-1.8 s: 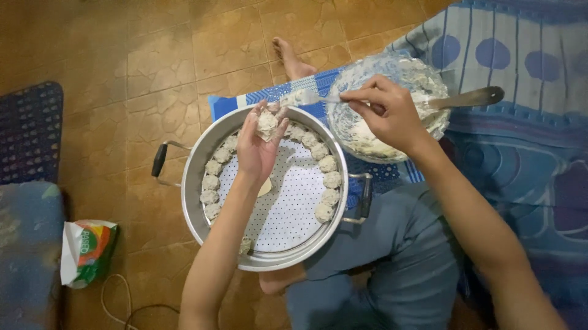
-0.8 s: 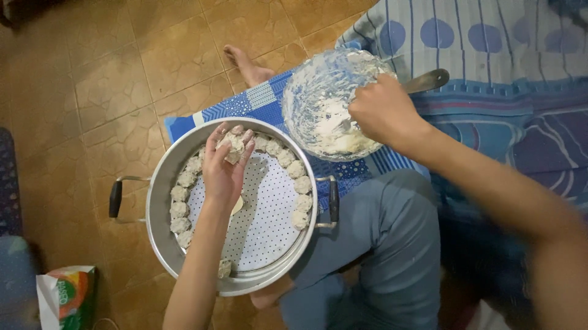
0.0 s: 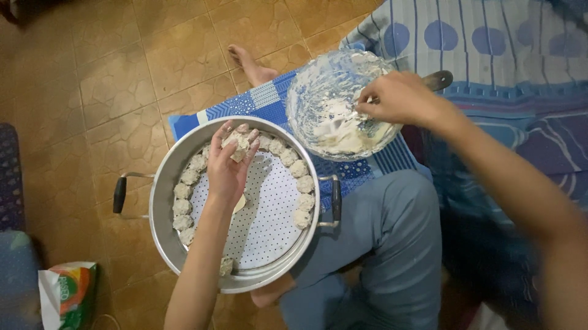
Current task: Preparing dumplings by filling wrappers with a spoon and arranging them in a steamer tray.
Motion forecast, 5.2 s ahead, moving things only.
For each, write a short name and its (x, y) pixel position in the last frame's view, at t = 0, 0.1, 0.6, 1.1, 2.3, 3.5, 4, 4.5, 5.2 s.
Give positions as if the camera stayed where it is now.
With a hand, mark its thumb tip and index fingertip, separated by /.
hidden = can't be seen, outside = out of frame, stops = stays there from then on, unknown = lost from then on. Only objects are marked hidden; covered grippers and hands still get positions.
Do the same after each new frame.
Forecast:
white plastic fork: (356, 110) (354, 110) (353, 118) (350, 124) (279, 132) (294, 132) (289, 132) (288, 135) (265, 126)
dumpling with white filling: (237, 145) (238, 144) (239, 146) (240, 146) (243, 144) (246, 143) (239, 147) (238, 151) (226, 139)
left hand: (235, 140)/(230, 120) (235, 140)/(230, 120) (237, 141)/(232, 120) (239, 141)/(234, 121) (237, 141)/(236, 116) (249, 142)/(243, 116) (240, 146)/(233, 120) (239, 153)/(232, 124) (227, 142)/(216, 115)
right hand: (363, 105)/(364, 105) (367, 100)/(369, 100) (364, 105)/(369, 108) (361, 113)/(368, 114) (297, 131)/(287, 129) unknown

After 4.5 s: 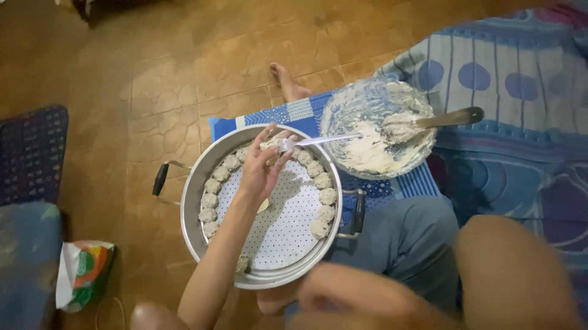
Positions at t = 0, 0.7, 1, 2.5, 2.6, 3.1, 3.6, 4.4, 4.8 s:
white plastic fork: (321, 140) (304, 127) (305, 125) (307, 114) (309, 120) (310, 120) (307, 124) (305, 130) (314, 115)
dumpling with white filling: (274, 148) (266, 135) (269, 137) (268, 136) (268, 138) (265, 138) (268, 137) stops
left hand: (275, 149)/(272, 124) (267, 138)/(260, 113) (270, 137)/(264, 115) (262, 136)/(262, 112) (262, 135)/(261, 111) (255, 136)/(261, 109) (259, 139)/(264, 109) (248, 136)/(265, 110) (263, 136)/(268, 112)
right hand: (307, 317)/(323, 325) (317, 129)/(309, 123) (321, 120)/(315, 121) (328, 110)/(318, 107) (327, 114)/(316, 113) (327, 112)/(318, 113) (322, 119)/(314, 119) (321, 124)/(316, 128) (331, 110)/(321, 111)

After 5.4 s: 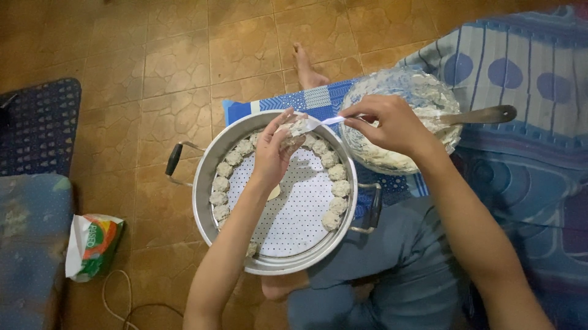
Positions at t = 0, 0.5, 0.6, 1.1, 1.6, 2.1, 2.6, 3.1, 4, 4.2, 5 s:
white plastic fork: (333, 120) (335, 113) (332, 117) (329, 121) (338, 101) (411, 128) (405, 135) (389, 139) (329, 119) (327, 122) (329, 116)
left hand: (287, 128)/(290, 108) (281, 126)/(288, 110) (280, 126)/(288, 111) (267, 119)/(292, 113) (268, 121)/(289, 117) (279, 122)/(290, 119) (280, 125)/(291, 118) (281, 125)/(292, 118) (277, 123)/(295, 112) (281, 123)/(295, 113) (279, 128)/(288, 113)
right hand: (348, 120)/(341, 116) (348, 113)/(343, 108) (347, 116)/(342, 112) (341, 120)/(338, 119) (363, 100)/(359, 101) (423, 117)/(427, 119) (422, 125)/(425, 132) (399, 129)/(405, 133) (346, 116)/(340, 119) (344, 120)/(337, 121) (348, 111)/(335, 106)

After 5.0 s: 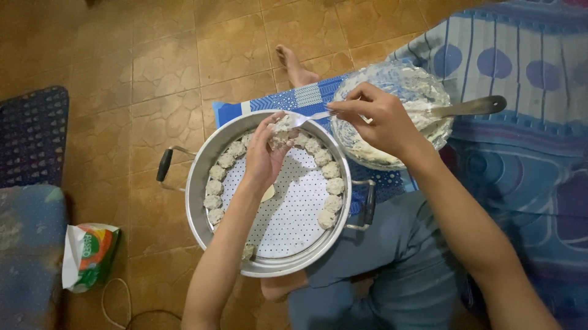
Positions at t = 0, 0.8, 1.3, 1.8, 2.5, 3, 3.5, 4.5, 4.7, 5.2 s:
white plastic fork: (321, 115) (317, 113) (328, 97) (313, 121) (319, 108) (320, 115) (327, 113) (322, 108) (323, 112) (319, 108)
left hand: (272, 127)/(280, 112) (267, 126)/(276, 109) (265, 132)/(276, 105) (264, 131)/(279, 104) (257, 127)/(275, 107) (275, 135)/(277, 104) (276, 138)/(274, 103) (261, 126)/(278, 105) (255, 121)/(279, 104) (265, 125)/(283, 108)
right hand: (340, 108)/(326, 104) (340, 111)/(328, 110) (353, 95)/(342, 93) (335, 116)/(325, 119) (342, 104)/(330, 105) (342, 109)/(332, 113) (350, 105)/(339, 110) (345, 104)/(336, 107) stops

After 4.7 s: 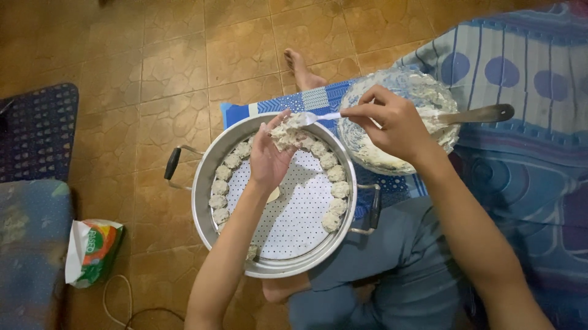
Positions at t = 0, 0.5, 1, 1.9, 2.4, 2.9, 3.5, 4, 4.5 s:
white plastic fork: (330, 116) (327, 112) (326, 111) (322, 116) (315, 132) (324, 117) (309, 127) stops
dumpling with white filling: (285, 135) (288, 137) (288, 137) (275, 135) (269, 129) stops
left hand: (262, 123)/(286, 107) (271, 128)/(290, 111) (270, 130)/(286, 115) (249, 123)/(273, 115) (238, 124)/(262, 112) (243, 127)/(257, 115) (245, 127)/(264, 111) (245, 126)/(262, 114) (241, 124)/(262, 113)
right hand: (353, 112)/(343, 114) (351, 109)/(341, 110) (352, 109)/(341, 110) (349, 114)/(335, 115) (335, 130)/(329, 133) (345, 115)/(338, 118) (331, 130)/(317, 129) stops

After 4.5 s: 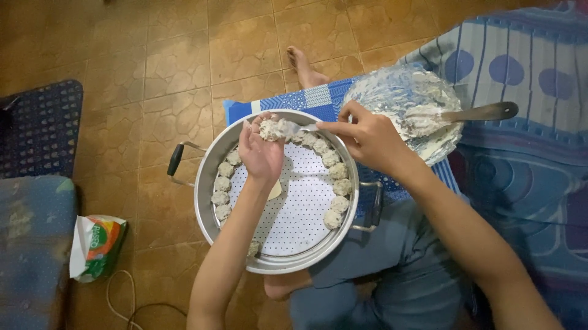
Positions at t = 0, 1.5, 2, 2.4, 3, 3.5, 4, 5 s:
white plastic fork: (312, 127) (318, 128) (321, 118) (364, 95) (404, 137) (389, 147) (383, 127) (381, 128)
left hand: (244, 122)/(264, 111) (245, 130)/(254, 103) (247, 129)/(258, 110) (249, 129)/(256, 106) (264, 128)/(272, 107) (267, 129)/(275, 108) stops
right hand: (338, 127)/(317, 127) (338, 126)/(326, 128) (342, 119)/(331, 119) (387, 89)/(382, 89) (424, 119)/(429, 126) (408, 123)/(412, 133) (400, 121)/(404, 125) (394, 122)/(398, 126)

